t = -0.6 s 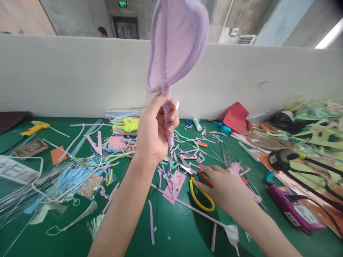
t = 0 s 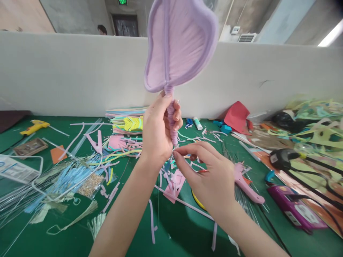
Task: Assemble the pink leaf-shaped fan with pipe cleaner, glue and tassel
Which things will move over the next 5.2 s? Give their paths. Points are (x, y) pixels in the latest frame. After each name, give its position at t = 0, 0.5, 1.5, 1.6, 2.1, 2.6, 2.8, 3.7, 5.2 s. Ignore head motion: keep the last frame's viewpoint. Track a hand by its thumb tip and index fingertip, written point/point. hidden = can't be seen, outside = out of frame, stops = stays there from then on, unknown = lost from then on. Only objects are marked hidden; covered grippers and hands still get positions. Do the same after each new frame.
pink leaf-shaped fan: (177, 54) (182, 52) (165, 50) (165, 50) (167, 51) (167, 49) (166, 48) (155, 47) (180, 37)
left hand: (173, 94)/(173, 102) (173, 93)/(176, 91) (160, 86)/(165, 78) (161, 88)/(165, 78) (161, 89)/(167, 88) (161, 88)/(168, 87) (161, 85)/(167, 85) (155, 86)/(157, 76) (176, 94)/(182, 104)
right hand: (181, 154)/(178, 156) (187, 161)/(187, 167) (188, 168)/(183, 165) (184, 160)/(181, 158) (168, 157)/(171, 158) (171, 162)/(170, 164) (173, 161)/(175, 165) (185, 187)/(187, 199) (178, 151)/(174, 156)

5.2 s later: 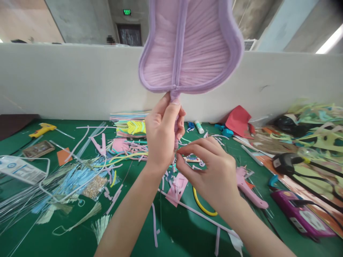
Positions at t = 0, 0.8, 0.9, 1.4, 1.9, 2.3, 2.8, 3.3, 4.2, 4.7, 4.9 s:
pink leaf-shaped fan: (185, 54) (186, 52) (186, 51) (186, 49) (187, 48) (191, 48) (191, 47) (200, 46) (159, 129) (134, 134) (147, 141)
left hand: (181, 101)/(186, 110) (181, 98)/(181, 109) (181, 98)/(181, 109) (184, 98)/(181, 113) (183, 100)/(183, 113) (187, 98)/(184, 115) (182, 99)/(180, 112) (183, 95)/(186, 111) (157, 158)/(156, 165) (130, 165)/(137, 168) (138, 164)/(135, 170)
right hand: (182, 153)/(177, 158) (187, 156)/(185, 163) (184, 156)/(180, 159) (180, 155)/(178, 158) (180, 154)/(178, 159) (185, 155)/(181, 160) (188, 154)/(184, 160) (175, 161)/(176, 164) (178, 146)/(172, 142) (158, 140)/(159, 128) (183, 123)/(165, 120)

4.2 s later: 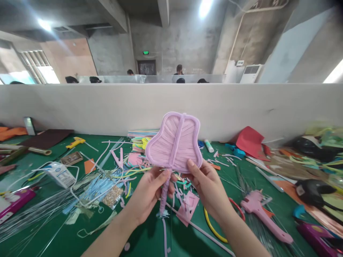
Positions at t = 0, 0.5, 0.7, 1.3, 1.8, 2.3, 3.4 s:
pink leaf-shaped fan: (174, 146) (155, 150) (164, 156) (169, 162) (165, 161) (162, 156) (164, 124)
left hand: (172, 169)/(171, 175) (151, 174)/(154, 178) (155, 174)/(152, 180) (154, 179)/(152, 181) (151, 177)/(148, 179) (150, 176)/(147, 176) (143, 156)/(148, 150)
right hand: (189, 161)/(183, 157) (172, 155)/(172, 145) (192, 143)/(178, 139) (186, 151)/(186, 141) (187, 153)/(189, 147) (200, 145)/(197, 147) (170, 123)/(167, 122)

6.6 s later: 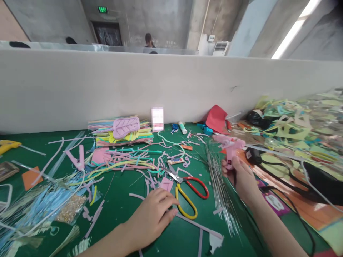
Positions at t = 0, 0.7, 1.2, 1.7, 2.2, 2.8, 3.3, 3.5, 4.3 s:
red and yellow scissors: (183, 186) (183, 186) (183, 186) (182, 186) (215, 192) (209, 195) (207, 202) stops
pink glue gun: (232, 148) (227, 160) (215, 158) (216, 162) stops
pink paper scrap: (166, 185) (166, 185) (166, 185) (166, 185) (166, 185) (166, 185) (166, 185) (167, 185) (178, 165)
long lilac pipe cleaner: (188, 219) (188, 219) (188, 219) (188, 219) (188, 219) (188, 219) (188, 219) (198, 218) hidden
short lilac pipe cleaner: (140, 253) (140, 253) (140, 253) (140, 253) (140, 253) (140, 253) (133, 230) (149, 207) (159, 211)
pale green tassel: (67, 239) (67, 239) (67, 239) (67, 239) (67, 239) (63, 244) outside outside (48, 254)
left hand: (175, 210)/(181, 207) (169, 217)/(178, 216) (164, 228)/(172, 226) (146, 219)/(155, 214) outside/(124, 232) outside/(61, 230) (107, 234)/(114, 208) (83, 229)/(93, 205) (128, 217)/(138, 202)
right hand: (232, 155)/(222, 161) (228, 160)/(229, 159) (211, 165)/(215, 161) (185, 193)/(189, 178) (220, 208)/(220, 187) (218, 207)/(218, 192) (131, 256)/(128, 231) (166, 212)/(153, 201) (161, 173)/(163, 174)

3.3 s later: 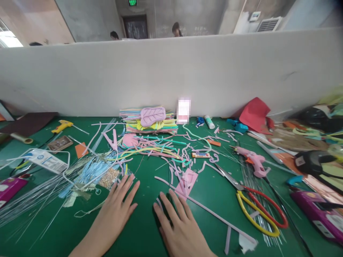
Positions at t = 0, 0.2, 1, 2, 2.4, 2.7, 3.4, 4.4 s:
pink paper scrap: (186, 183) (190, 175) (205, 156) (205, 161) stops
long lilac pipe cleaner: (206, 209) (223, 213) hidden (219, 196) stops
short lilac pipe cleaner: (160, 205) (173, 190) (183, 195) stops
thin metal wire: hidden hidden hidden (205, 143) (209, 176) (175, 194) (164, 196) (165, 197)
pale green tassel: (98, 206) (99, 205) (105, 200) stops
long yellow pipe cleaner: (146, 150) (146, 150) (146, 150) (139, 140) stops
left hand: (137, 203)/(143, 183) (118, 193)/(125, 176) (156, 192)/(164, 182) (157, 145)/(156, 135) (166, 149)/(170, 157) (182, 185)/(179, 185) (174, 187)/(170, 193) (179, 173)/(176, 180)
right hand: (158, 226)/(155, 205) (190, 199)/(176, 185) (185, 162)/(187, 163) (208, 144)/(203, 149) (202, 164)/(207, 171) (173, 167)/(177, 170) (180, 153)/(181, 163) (175, 168)/(177, 170)

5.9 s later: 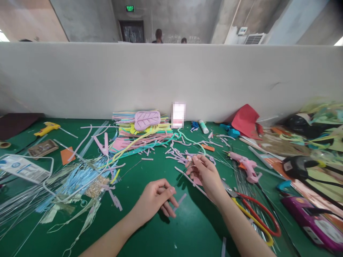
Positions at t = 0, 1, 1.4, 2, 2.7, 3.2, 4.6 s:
red and yellow scissors: (242, 201) (242, 201) (245, 204) (236, 207) (212, 198) stops
thin metal wire: (166, 203) (164, 208) (165, 215) (164, 216) (165, 215) (166, 216) (166, 219)
left hand: (177, 188)/(172, 196) (176, 190)/(172, 191) (175, 189)/(168, 191) (173, 188)/(166, 190) (175, 190)/(167, 192) stops
right hand: (192, 156)/(193, 162) (170, 179)/(172, 180) (246, 194)/(246, 193) (233, 195)/(241, 195) (252, 195)/(254, 201) (238, 190)/(246, 197) (248, 191)/(247, 194)

